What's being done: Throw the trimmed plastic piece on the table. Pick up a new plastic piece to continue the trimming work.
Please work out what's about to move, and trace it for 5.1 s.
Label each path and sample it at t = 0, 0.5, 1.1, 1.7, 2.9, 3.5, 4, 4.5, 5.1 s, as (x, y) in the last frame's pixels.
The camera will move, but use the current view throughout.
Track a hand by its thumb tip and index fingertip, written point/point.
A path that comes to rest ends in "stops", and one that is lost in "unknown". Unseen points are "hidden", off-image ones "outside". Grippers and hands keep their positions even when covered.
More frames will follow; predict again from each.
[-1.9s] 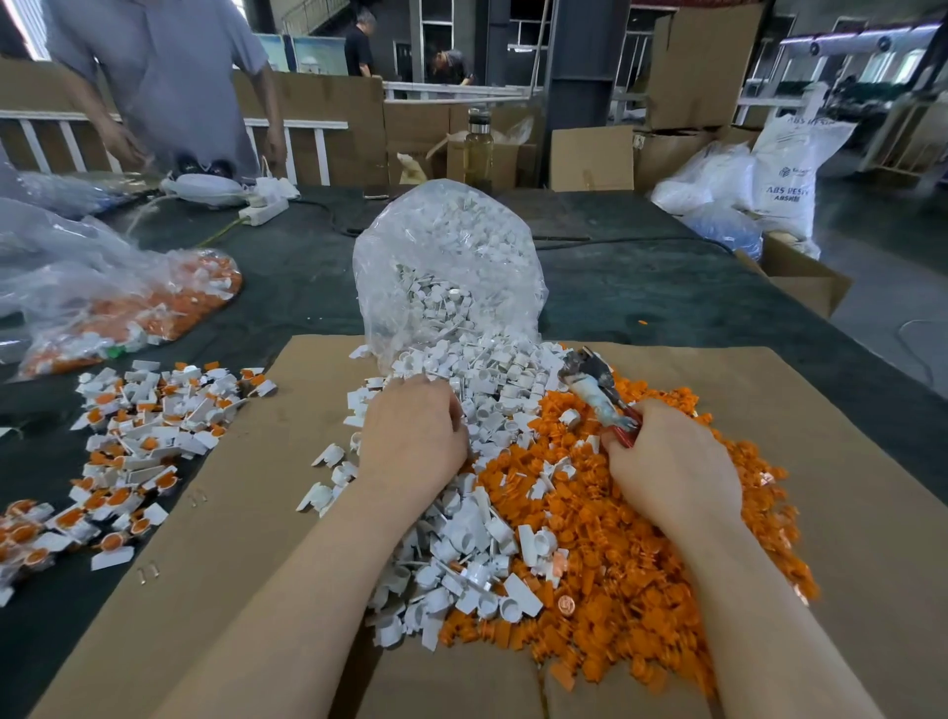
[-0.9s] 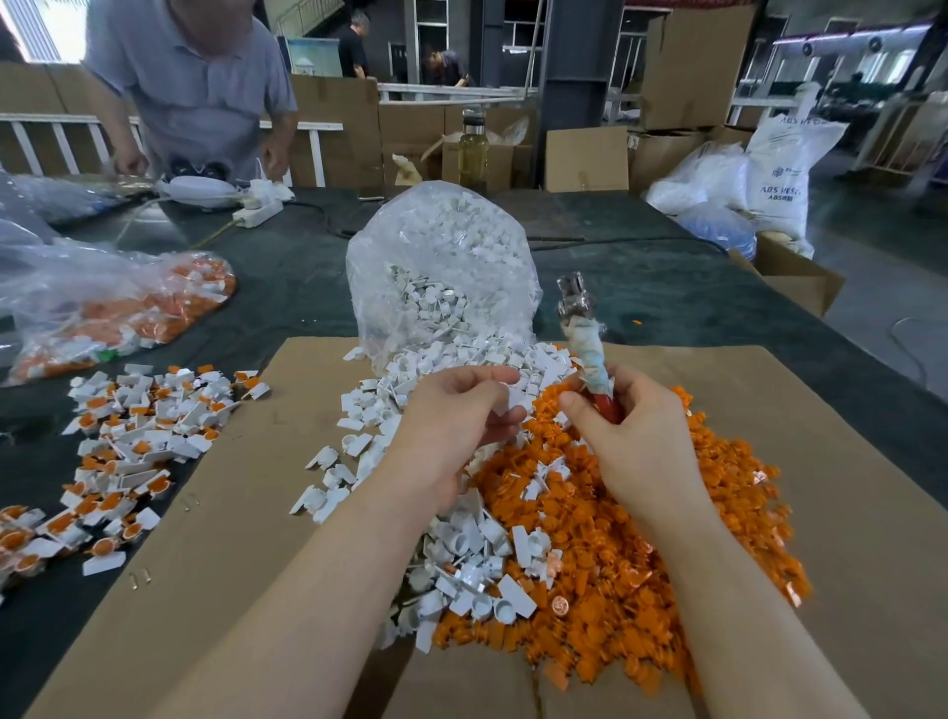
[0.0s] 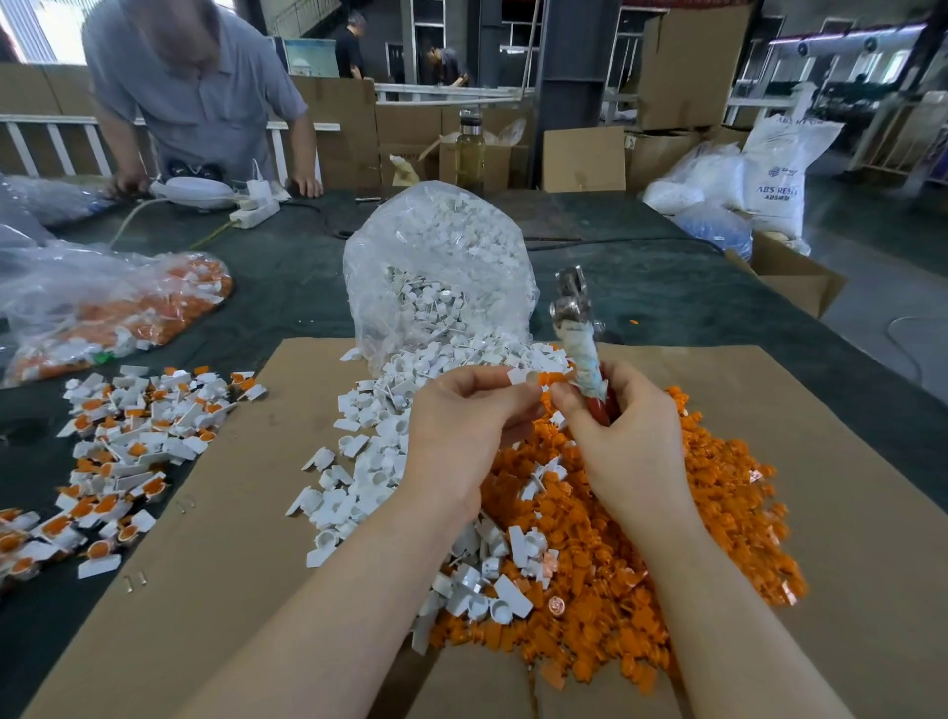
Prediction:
metal pliers with taped handle: (581, 345) (575, 346) (571, 349) (581, 359) (553, 388) (608, 402) (593, 415) (604, 365) (585, 346)
small white plastic piece: (518, 377) (536, 376) (539, 383) (506, 368) (422, 340) hidden hidden hidden hidden
small orange plastic cap: (550, 379) (556, 377) (553, 383) (522, 371) (413, 329) hidden hidden hidden hidden
small white plastic piece: hidden hidden hidden hidden hidden hidden hidden (493, 394) (530, 391)
left hand: (539, 385)/(520, 378) (547, 374)/(544, 372) (544, 384)/(551, 373) (517, 369)/(510, 367) (420, 343)/(417, 342) (230, 395)/(235, 391) (445, 401)/(463, 386) (479, 396)/(502, 381) (532, 385)/(531, 389)
right hand: (550, 382)/(561, 371) (554, 385)/(569, 367) (552, 390)/(563, 376) (554, 420)/(549, 405) (551, 426)/(544, 420) (621, 434)/(641, 435) (605, 452)/(626, 456) (586, 399)/(595, 412) (550, 383)/(562, 379)

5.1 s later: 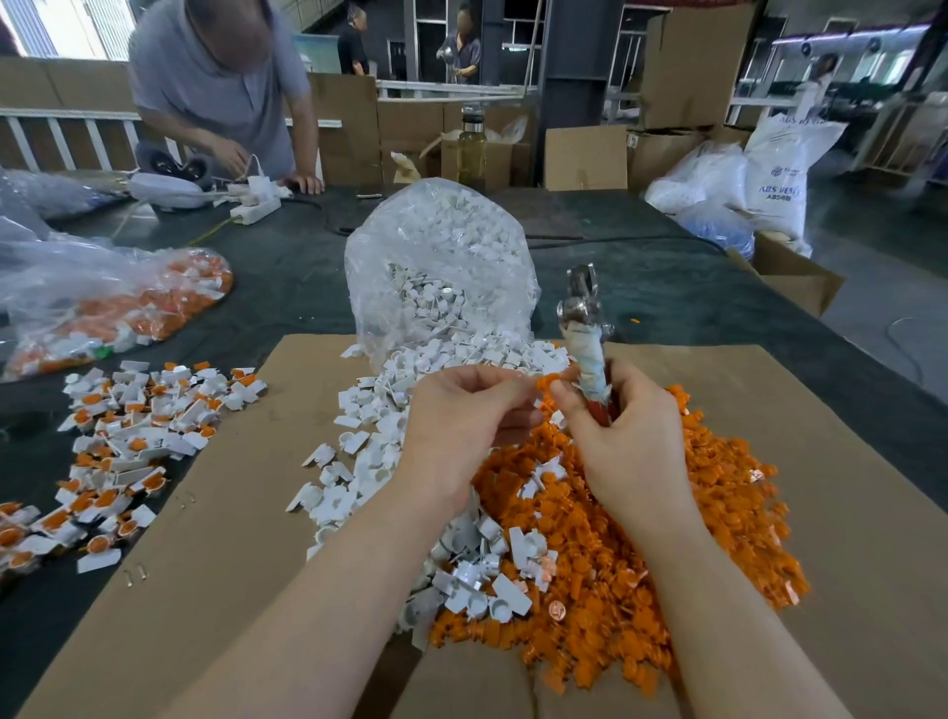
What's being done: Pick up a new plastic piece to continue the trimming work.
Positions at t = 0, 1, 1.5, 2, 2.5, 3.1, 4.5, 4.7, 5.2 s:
metal pliers with taped handle: (587, 344) (580, 347) (569, 356) (575, 349) (580, 348) (547, 393) (593, 412) (596, 412) (601, 385)
small white plastic piece: (530, 388) (536, 376) (507, 368) (531, 380) (525, 376) (486, 352) hidden hidden hidden
small orange plastic cap: (547, 383) (552, 378) (524, 371) (546, 381) (542, 379) (502, 352) hidden hidden hidden
left hand: (533, 383)/(532, 386) (543, 382)/(544, 375) (519, 370)/(514, 368) (539, 378)/(536, 377) (535, 374)/(531, 371) (497, 359)/(494, 350) (406, 365)/(396, 373) (413, 422)/(397, 440) (457, 365)/(465, 359)
right hand: (551, 381)/(563, 377) (550, 381)/(562, 378) (546, 410)/(543, 399) (548, 381)/(556, 383) (550, 380)/(554, 390) (528, 442)/(531, 439) (609, 436)/(628, 444) (607, 447)/(630, 454) (600, 412)/(617, 425)

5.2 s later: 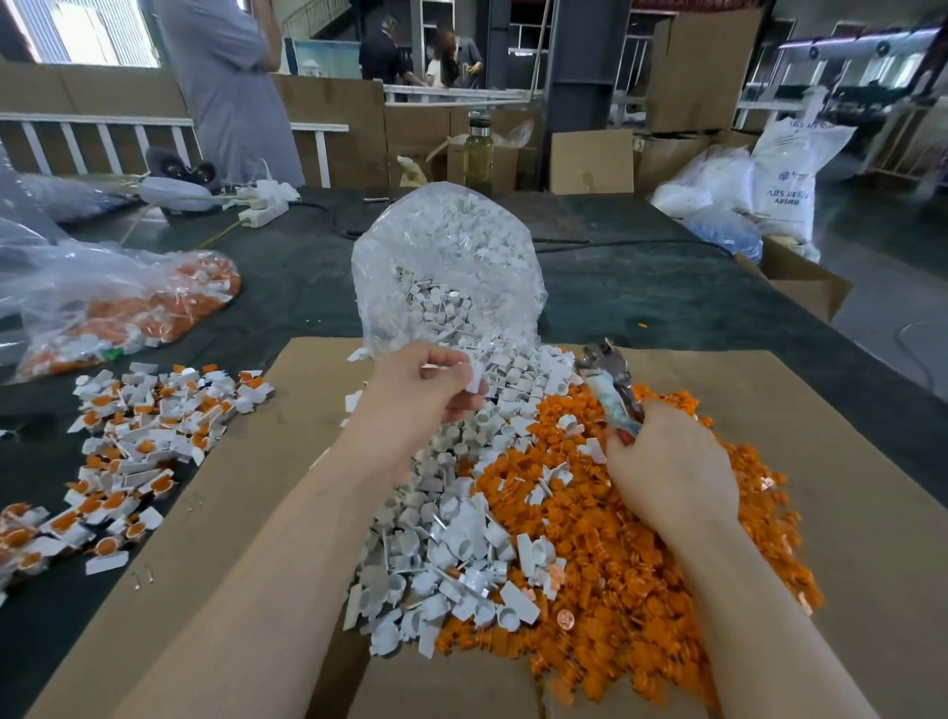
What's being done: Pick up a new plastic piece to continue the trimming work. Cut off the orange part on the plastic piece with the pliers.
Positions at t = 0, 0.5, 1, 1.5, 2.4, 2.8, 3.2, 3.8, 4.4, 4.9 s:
metal pliers with taped handle: (612, 391) (612, 353) (607, 348) (601, 348) (585, 352) (595, 370) (580, 365) (580, 367) (566, 399) (561, 399)
small white plastic piece: (474, 374) (529, 397) (525, 388) (549, 386) (540, 385) (513, 367) (522, 371) (536, 379) (510, 354) (505, 352)
small orange plastic cap: hidden hidden (566, 391) (562, 394) (557, 391) (529, 372) (537, 377) (553, 383) (529, 359) (521, 356)
left hand: (467, 370)/(475, 364) (546, 401)/(542, 395) (545, 398)/(527, 390) (556, 395)/(552, 386) (553, 384)/(542, 381) (519, 372)/(517, 368) (530, 374)/(524, 374) (546, 379)/(537, 380) (521, 365)/(522, 362) (518, 363)/(519, 358)
right hand: (611, 419)/(628, 432) (580, 393)/(574, 383) (571, 386)/(574, 372) (563, 393)/(589, 370) (559, 399)/(571, 372) (575, 405)/(570, 390) (550, 394)/(558, 396) (552, 390)/(565, 398) (542, 432)/(554, 435) (548, 424)/(556, 437)

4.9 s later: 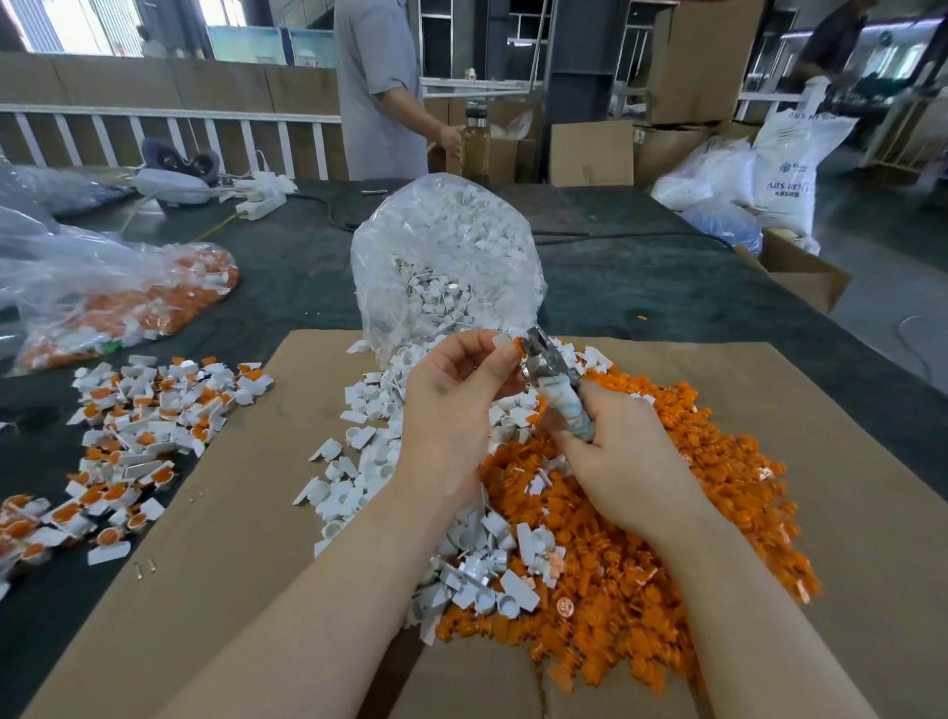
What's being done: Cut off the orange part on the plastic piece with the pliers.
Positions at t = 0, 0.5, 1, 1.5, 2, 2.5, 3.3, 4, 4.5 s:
metal pliers with taped handle: (558, 388) (614, 394) (604, 416) (598, 420) (604, 357) (611, 349) stops
left hand: (515, 352)/(516, 347) (246, 393)/(262, 372) (377, 340)/(377, 338) (432, 401)/(432, 407) (538, 384)/(529, 387) (554, 386)/(548, 388) (552, 380)/(548, 386) stops
right hand: (546, 413)/(553, 426) (604, 430)/(639, 428) (619, 445)/(635, 440) (613, 452)/(629, 457) (568, 388)/(571, 365) (566, 376)/(587, 363) (562, 375)/(588, 367) stops

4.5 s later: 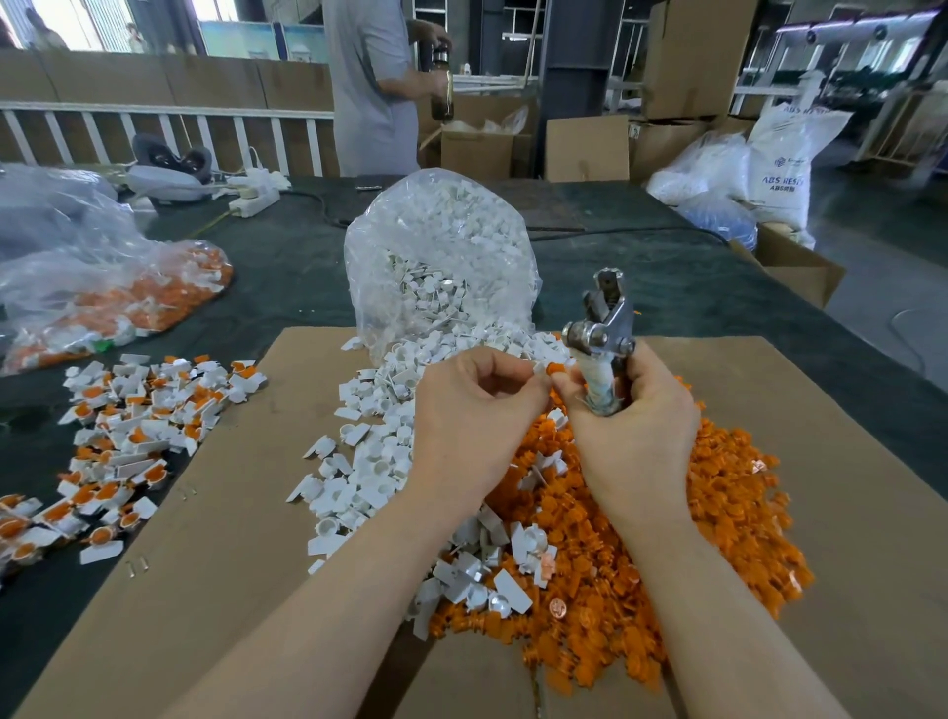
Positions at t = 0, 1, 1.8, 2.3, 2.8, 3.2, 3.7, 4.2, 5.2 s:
metal pliers with taped handle: (603, 344) (572, 380) (559, 387) (584, 383) (599, 412) (599, 411) (590, 375) (590, 366) (608, 348)
small white plastic piece: (539, 369) (504, 348) (506, 349) hidden hidden hidden hidden hidden hidden
small orange plastic cap: (555, 369) (521, 351) (524, 352) hidden hidden hidden hidden hidden hidden
left hand: (546, 373)/(542, 377) (519, 351)/(511, 352) (516, 358)/(514, 354) (270, 373)/(277, 355) (368, 325)/(369, 323) (425, 427)/(434, 425) (448, 435)/(440, 428) (460, 402)/(458, 404) (553, 372)/(552, 377)
right hand: (551, 369)/(578, 366) (563, 405)/(560, 408) (561, 414)/(551, 422) (585, 410)/(602, 405) (606, 443)/(625, 421) (615, 440)/(624, 427) (595, 400)/(607, 407) (579, 384)/(589, 390) (568, 361)/(580, 370)

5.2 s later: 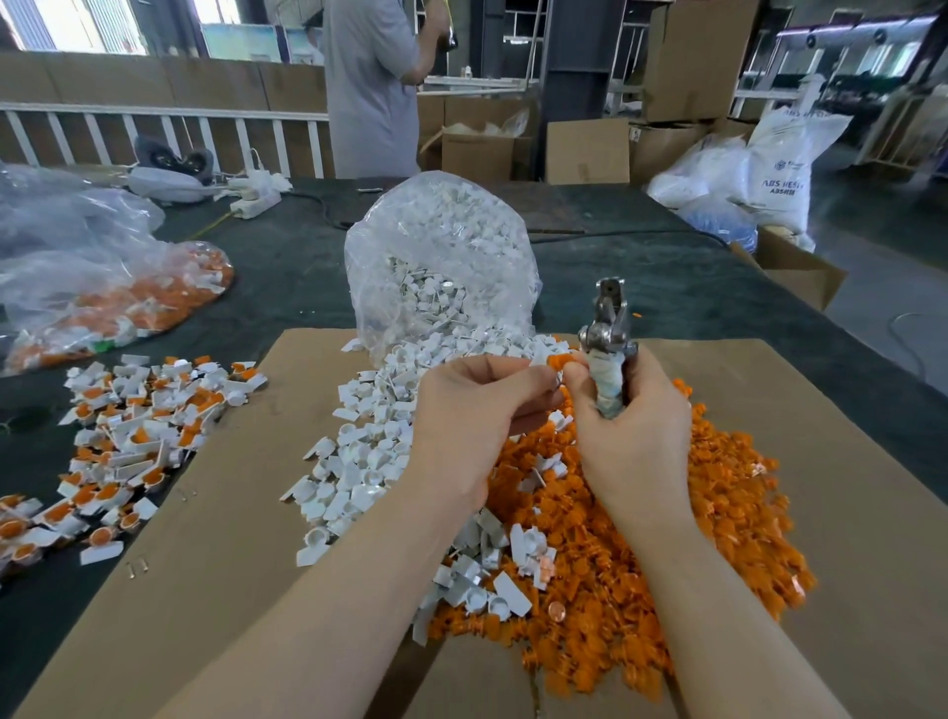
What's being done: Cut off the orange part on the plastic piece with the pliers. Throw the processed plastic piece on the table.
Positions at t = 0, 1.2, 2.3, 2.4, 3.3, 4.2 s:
metal pliers with taped handle: (607, 350) (578, 378) (567, 392) (567, 392) (567, 391) (594, 417)
small white plastic piece: (554, 377) (513, 355) (514, 356) (513, 357) hidden hidden
small orange plastic cap: (563, 362) (528, 360) (531, 362) (531, 363) hidden hidden
left hand: (552, 374)/(551, 379) (524, 360)/(516, 364) (525, 362)/(523, 364) (524, 364)/(522, 365) (280, 370)/(290, 351) (444, 428)/(464, 419)
right hand: (567, 363)/(579, 372) (555, 397)/(562, 404) (562, 418)/(563, 426) (562, 419)/(562, 428) (561, 409)/(571, 397) (597, 447)/(617, 435)

